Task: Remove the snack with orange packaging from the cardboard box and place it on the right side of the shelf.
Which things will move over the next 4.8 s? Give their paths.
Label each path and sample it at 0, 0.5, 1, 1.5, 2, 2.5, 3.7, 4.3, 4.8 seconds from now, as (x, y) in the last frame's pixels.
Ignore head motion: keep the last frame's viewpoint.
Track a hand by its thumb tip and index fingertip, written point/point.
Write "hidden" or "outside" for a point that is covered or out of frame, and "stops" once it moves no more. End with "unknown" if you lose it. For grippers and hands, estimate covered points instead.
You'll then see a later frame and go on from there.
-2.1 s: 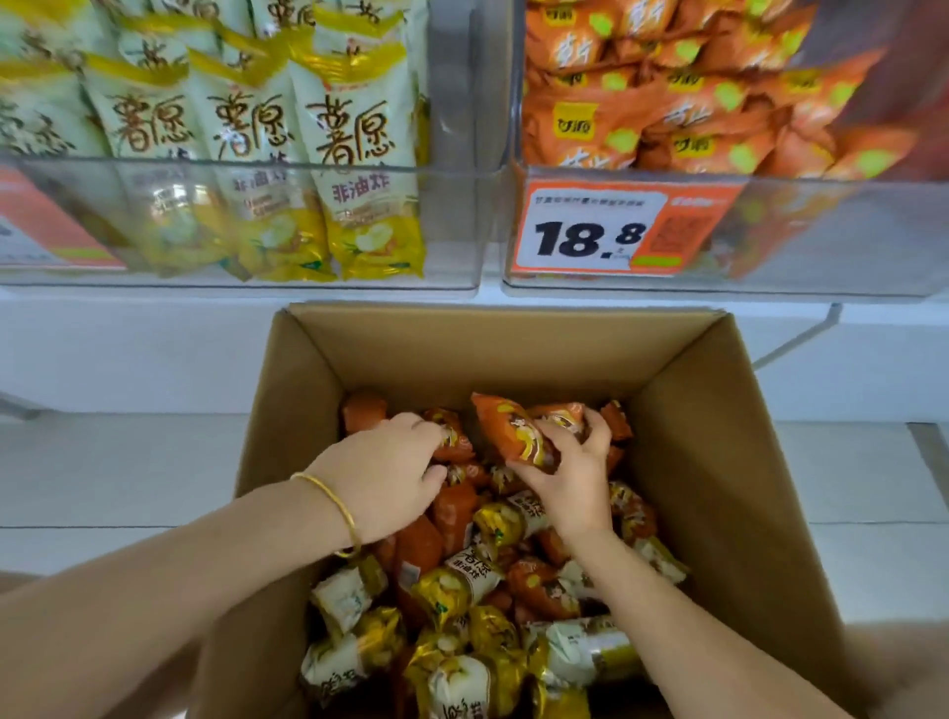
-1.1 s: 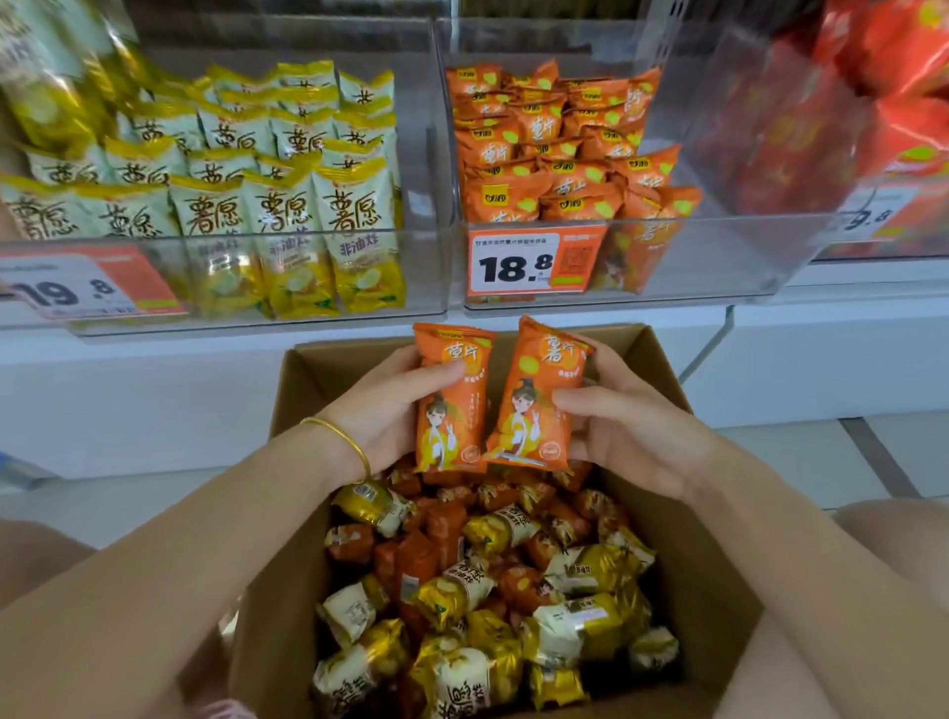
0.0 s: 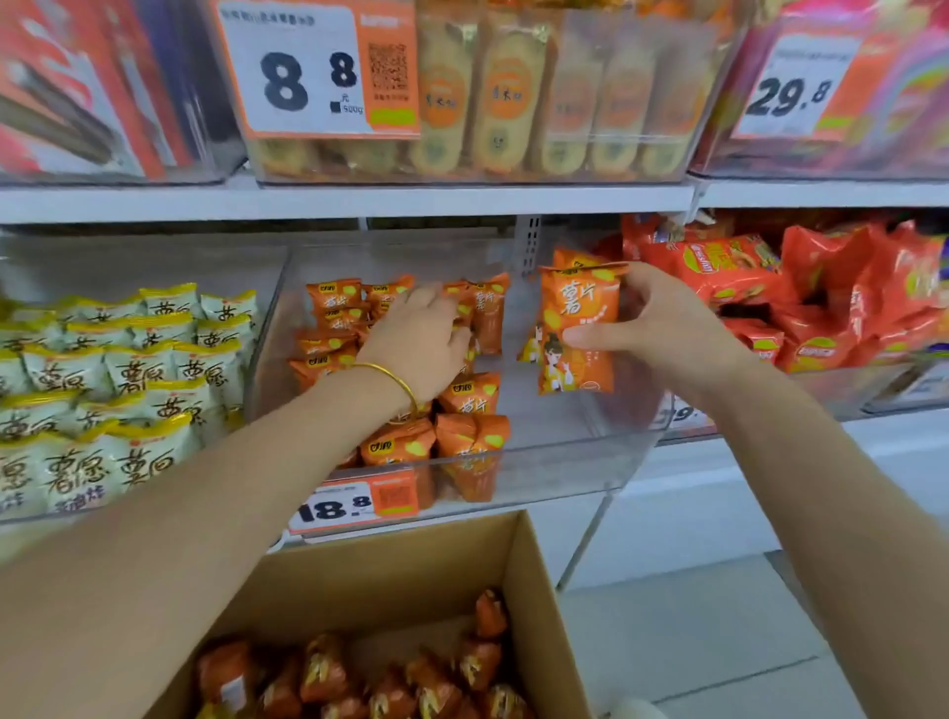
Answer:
orange snack packet: (543, 323) (516, 309) (499, 299) stops
orange snack packet: (580, 328) (504, 329) (508, 338) (494, 338) stops
orange snack packet: hidden hidden hidden hidden hidden hidden (389, 689) outside outside
left hand: (469, 322)/(453, 310) (459, 328)/(458, 302) (458, 330)/(454, 299) (459, 335)/(456, 299) (458, 324)/(456, 280) outside/(314, 695) outside outside outside/(220, 708)
right hand: (561, 344)/(575, 291) (491, 345)/(499, 303) (488, 355)/(518, 311) (463, 373)/(487, 336) (503, 350)/(542, 305) (375, 708)/(379, 676) (385, 716)/(424, 657) outside outside/(322, 704)

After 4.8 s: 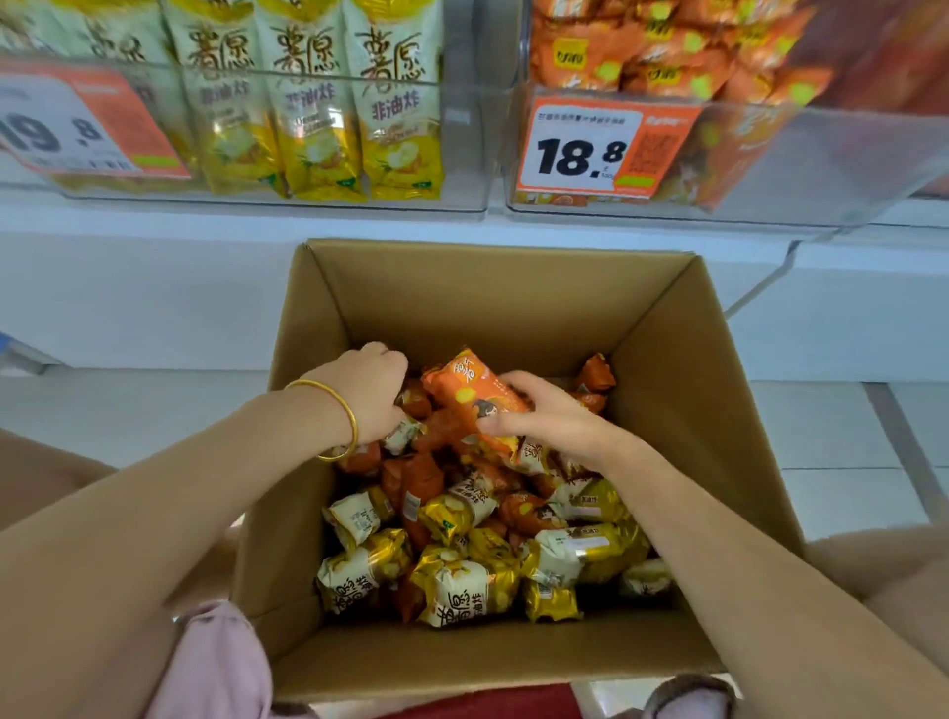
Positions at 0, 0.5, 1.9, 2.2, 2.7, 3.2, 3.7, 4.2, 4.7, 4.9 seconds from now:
orange snack packet: (412, 397) (453, 353) (786, 86) outside (764, 99) (782, 29) (774, 29) stops
orange snack packet: (477, 397) (569, 308) (884, 236) outside (802, 66) (794, 89) (782, 94) (808, 76) stops
left hand: (406, 408)/(400, 369) (500, 323)/(482, 332) (868, 54)/(853, 67) outside (733, 33)/outside (758, 63)/(737, 30) (746, 61)/(725, 32) outside (402, 370)/(399, 361) (403, 392)/(404, 381)
right hand: (470, 428)/(482, 388) (569, 329)/(546, 305) outside/(836, 83) outside (802, 79)/(795, 17) (788, 109)/(832, 24) (776, 112)/(826, 31) (882, 47)/outside (474, 406)/(469, 380) (447, 419)/(433, 374)

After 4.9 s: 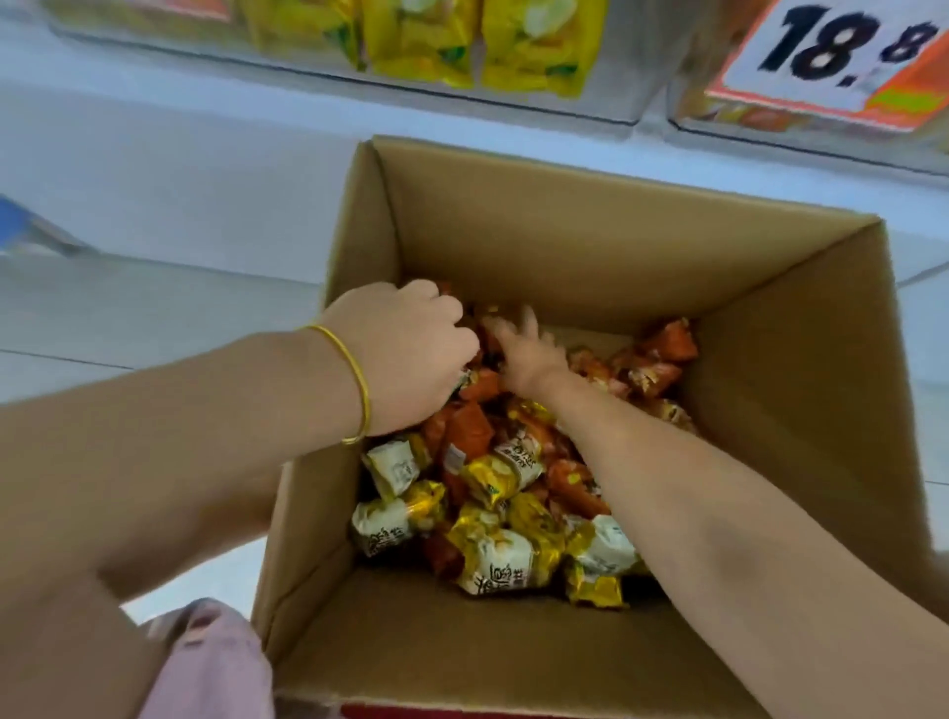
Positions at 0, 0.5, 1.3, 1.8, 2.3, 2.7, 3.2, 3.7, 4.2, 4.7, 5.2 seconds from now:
orange snack packet: hidden hidden (557, 352) (626, 287) outside outside outside outside outside stops
orange snack packet: hidden (495, 336) (669, 322) (745, 345) hidden outside outside hidden outside outside outside
left hand: (475, 359)/(474, 341) (464, 370)/(468, 350) (627, 325)/(575, 314) (726, 333)/(655, 217) outside outside outside outside outside outside outside
right hand: (498, 373)/(487, 318) (498, 402)/(485, 367) (635, 405)/(657, 368) (742, 386)/(731, 226) unknown

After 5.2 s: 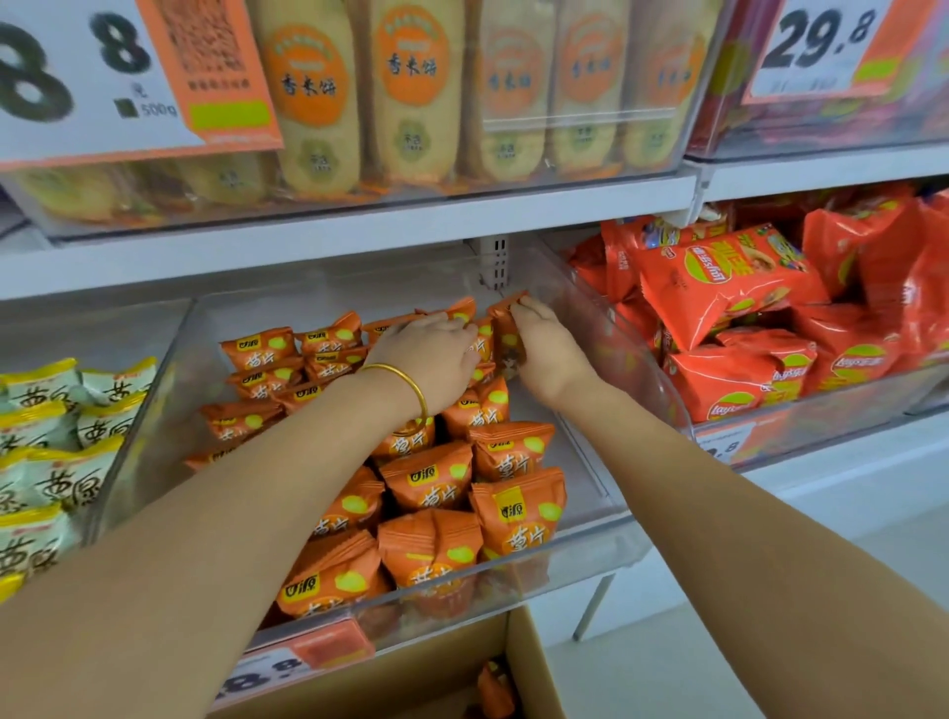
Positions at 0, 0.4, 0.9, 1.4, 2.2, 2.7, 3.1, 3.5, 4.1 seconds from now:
left hand: (474, 345)/(475, 314) (458, 365)/(467, 317) outside outside outside outside outside outside outside
right hand: (523, 354)/(514, 306) (601, 386)/(563, 303) outside outside outside outside outside outside unknown

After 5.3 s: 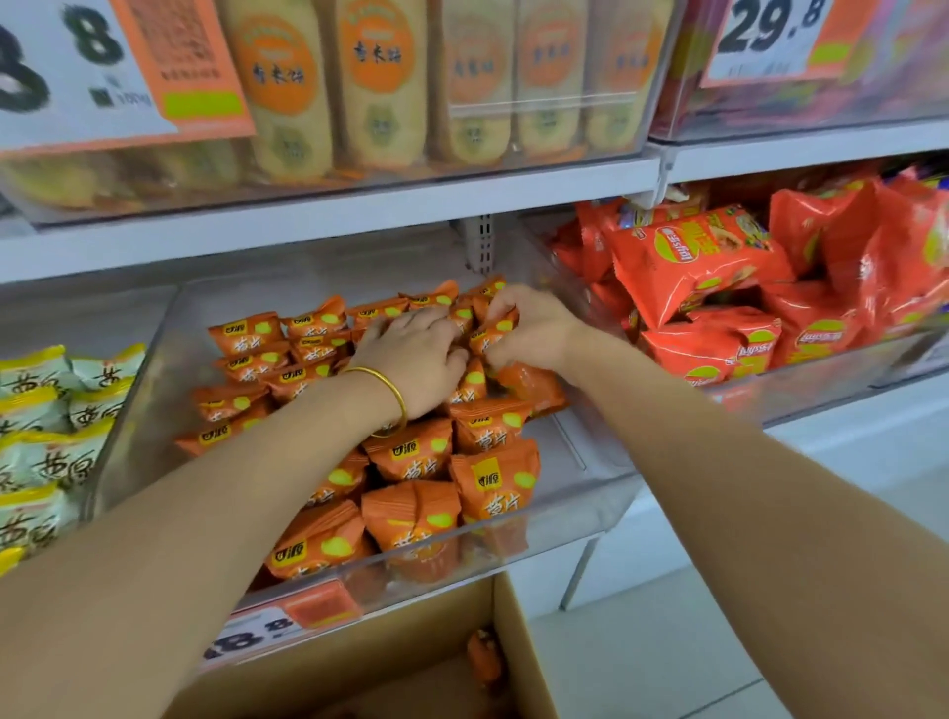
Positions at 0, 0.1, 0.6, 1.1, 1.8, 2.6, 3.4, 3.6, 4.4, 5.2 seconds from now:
orange snack packet: (526, 385) (522, 405) (517, 385) (522, 395) (496, 318) (489, 318) (498, 312) (493, 317) hidden hidden
orange snack packet: (495, 335) (499, 350) (502, 353) (503, 360) (504, 359) (501, 359) (503, 355) stops
left hand: (467, 341)/(463, 321) (464, 343)/(461, 314) (462, 345)/(460, 328) (459, 346)/(464, 330) (464, 329)/(449, 332) (452, 343)/(449, 330) (458, 351)/(453, 329) (456, 347)/(451, 329) (439, 405)/(442, 359) outside
right hand: (489, 363)/(482, 319) (492, 378)/(489, 334) (521, 351)/(513, 306) (509, 390)/(485, 302) (524, 373)/(499, 313) (496, 383)/(484, 292) (538, 353)/(516, 318) (541, 341)/(509, 302) (505, 393)/(504, 422) outside

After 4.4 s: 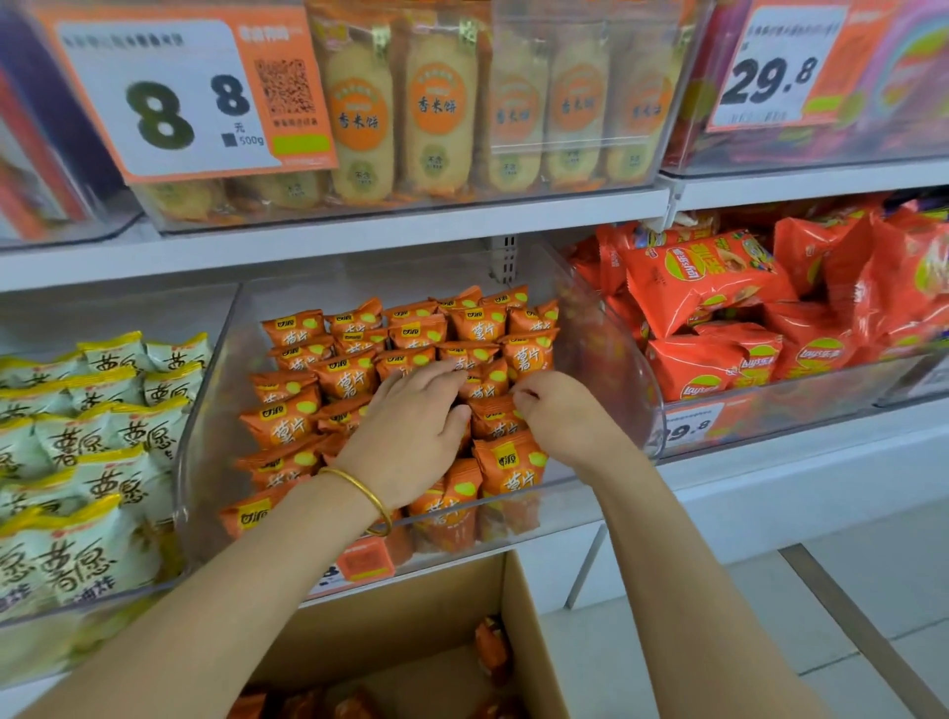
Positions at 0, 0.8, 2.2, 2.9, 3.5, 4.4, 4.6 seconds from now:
orange snack packet: hidden hidden (371, 698) outside outside outside outside
left hand: (466, 398)/(469, 358) outside outside outside outside outside/(256, 698) outside/(271, 696)
right hand: (524, 392)/(522, 418) outside/(375, 701) outside/(352, 709) outside outside/(294, 708) outside/(342, 681) outside

